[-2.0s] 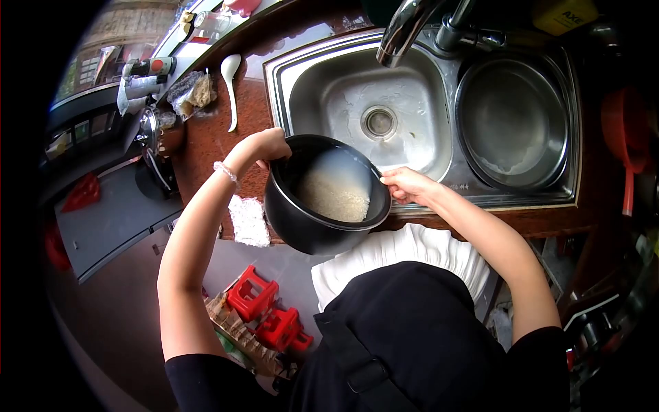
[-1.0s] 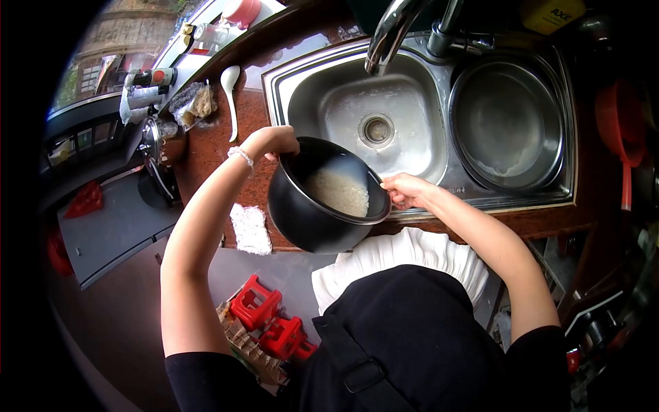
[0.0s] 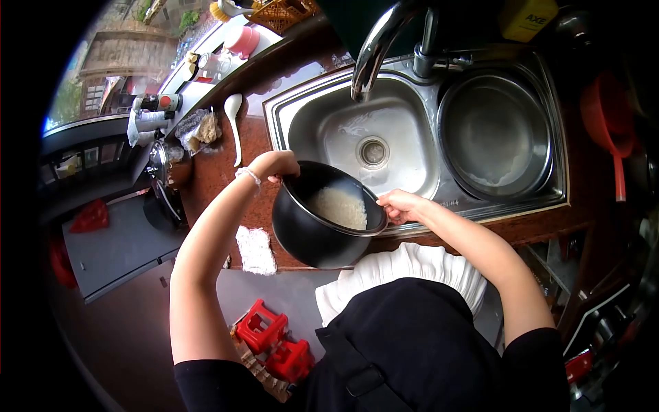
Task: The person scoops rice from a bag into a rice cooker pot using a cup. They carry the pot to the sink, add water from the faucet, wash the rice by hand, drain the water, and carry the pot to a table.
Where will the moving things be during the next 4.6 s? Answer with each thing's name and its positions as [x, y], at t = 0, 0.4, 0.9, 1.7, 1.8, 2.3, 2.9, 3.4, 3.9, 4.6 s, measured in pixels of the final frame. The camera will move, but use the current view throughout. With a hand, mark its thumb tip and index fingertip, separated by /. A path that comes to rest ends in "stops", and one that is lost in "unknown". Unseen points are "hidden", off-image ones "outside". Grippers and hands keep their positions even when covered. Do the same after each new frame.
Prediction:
black rice cooker pot: [328, 212] [335, 203] [368, 151] [397, 135] [392, 140] [383, 169] [371, 177] [352, 162] [390, 171] [367, 158]
left hand: [293, 173]/[286, 180] [288, 185]/[282, 186] [319, 161]/[319, 157] [341, 147]/[341, 145] [336, 151]/[336, 152] [312, 171]/[322, 182] [290, 180]/[295, 195] [276, 182]/[285, 194] [316, 173]/[320, 180] [316, 175]/[312, 164]
right hand: [378, 202]/[379, 205] [382, 181]/[378, 182] [414, 107]/[431, 92] [439, 66]/[444, 90] [429, 84]/[437, 97] [412, 110]/[419, 109] [396, 111]/[401, 115] [382, 97]/[386, 101] [422, 97]/[430, 97] [409, 122]/[415, 105]

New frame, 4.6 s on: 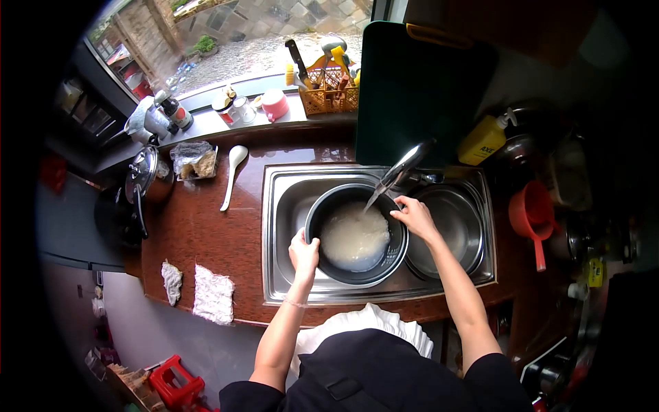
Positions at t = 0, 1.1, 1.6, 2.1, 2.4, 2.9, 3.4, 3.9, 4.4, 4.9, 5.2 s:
black rice cooker pot: [357, 234] [358, 226] [352, 224] [360, 213] [365, 220] [324, 271] [305, 295] [307, 296] [305, 297] [309, 296] [311, 296]
left hand: [315, 238]/[311, 229] [318, 231]/[316, 223] [315, 224]/[311, 218] [321, 218]/[321, 210] [325, 220]/[324, 213] [283, 282]/[284, 270] [269, 313]/[266, 303] [271, 310]/[269, 303] [270, 309]/[268, 306] [273, 307]/[269, 309] [274, 306]/[272, 303]
right hand: [392, 214]/[397, 203] [395, 206]/[400, 200] [417, 209]/[425, 206] [425, 181]/[445, 177] [417, 183]/[442, 175] [366, 265]/[373, 250] [341, 279]/[339, 259] [326, 316]/[318, 296] [310, 332]/[305, 315] [298, 308]/[291, 292] [312, 328]/[307, 311]

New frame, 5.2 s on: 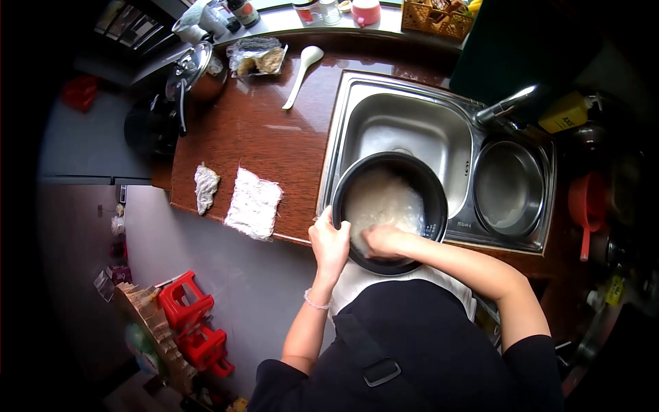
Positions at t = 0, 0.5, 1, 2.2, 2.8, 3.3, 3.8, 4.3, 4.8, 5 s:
black rice cooker pot: [389, 213] [394, 212] [396, 209] [357, 206] [347, 206] [349, 202] [352, 199] stops
left hand: [342, 219]/[339, 216] [346, 217]/[345, 208] [348, 213]/[347, 201] [308, 176]/[307, 188] [309, 168]/[305, 182] [315, 158]/[307, 173] [324, 149]/[314, 166] [327, 145]/[318, 162] [333, 143]/[323, 160] [335, 142]/[325, 159]
right hand: [369, 255]/[366, 234] [365, 235]/[361, 220] [417, 203]/[414, 178] [404, 215]/[395, 216] [389, 215]/[385, 218] [389, 209]/[391, 212] stops

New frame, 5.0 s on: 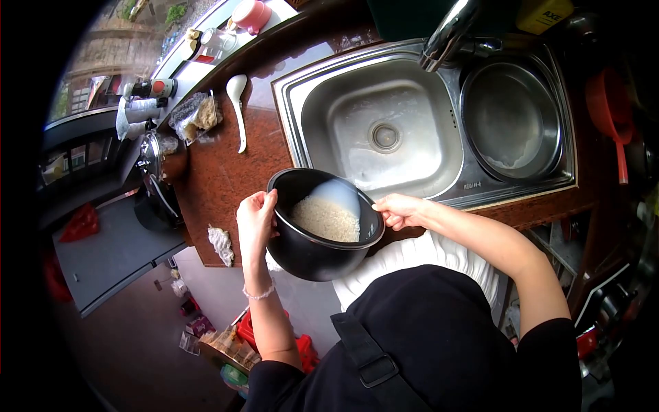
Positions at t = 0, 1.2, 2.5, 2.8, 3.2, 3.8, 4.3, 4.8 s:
black rice cooker pot: [324, 224] [329, 220] [334, 217] stops
left hand: [273, 190]/[273, 212] [286, 178]/[285, 201] [295, 172]/[292, 197] [296, 173]/[292, 197] [294, 171]/[289, 195] [299, 170]/[294, 194] [301, 169]/[295, 194] [303, 167]/[297, 192]

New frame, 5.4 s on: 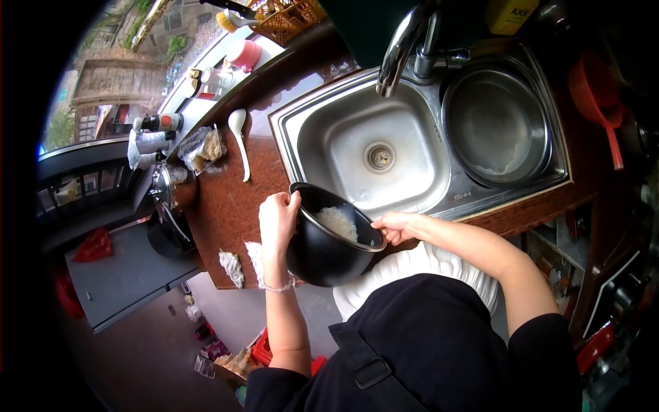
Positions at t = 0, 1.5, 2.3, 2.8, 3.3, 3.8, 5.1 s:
black rice cooker pot: [334, 234] [381, 157] [370, 162] [364, 162] [365, 167] [356, 152] [395, 151]
left hand: [296, 191]/[294, 213] [347, 184]/[350, 192] [327, 171]/[323, 183] [311, 149]/[303, 149] [317, 144]/[314, 141] [311, 136]/[300, 117] [350, 172]/[346, 164]
right hand: [372, 225]/[380, 229] [454, 58]/[455, 42] [417, 143]/[421, 144] [415, 153]/[412, 160] [416, 155]/[412, 165] [406, 146]/[401, 151] [440, 127]/[436, 106]

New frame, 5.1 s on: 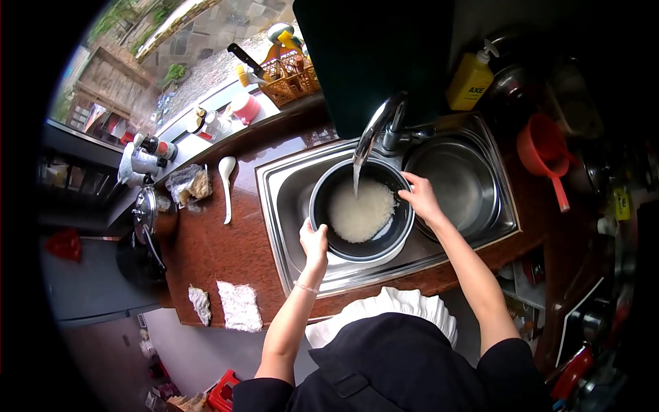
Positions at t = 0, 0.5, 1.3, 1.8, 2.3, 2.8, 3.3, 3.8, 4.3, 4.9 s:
black rice cooker pot: [361, 210] [359, 207] [364, 201] [360, 199] [356, 200] [340, 235] [306, 290] [302, 294] stops
left hand: [323, 226]/[320, 219] [319, 219]/[318, 210] [325, 218]/[324, 212] [323, 211]/[319, 209] [317, 213]/[312, 212] [295, 248]/[294, 238] [276, 309]/[274, 303] [274, 311]/[273, 308] stops
right hand: [400, 191]/[397, 174] [395, 189]/[397, 170] [403, 176]/[404, 176] [431, 151]/[443, 142] [414, 147]/[430, 131] [385, 221]/[390, 210] [340, 264]/[342, 255] [316, 282]/[296, 270] [309, 279]/[302, 265] [326, 302]/[325, 297]

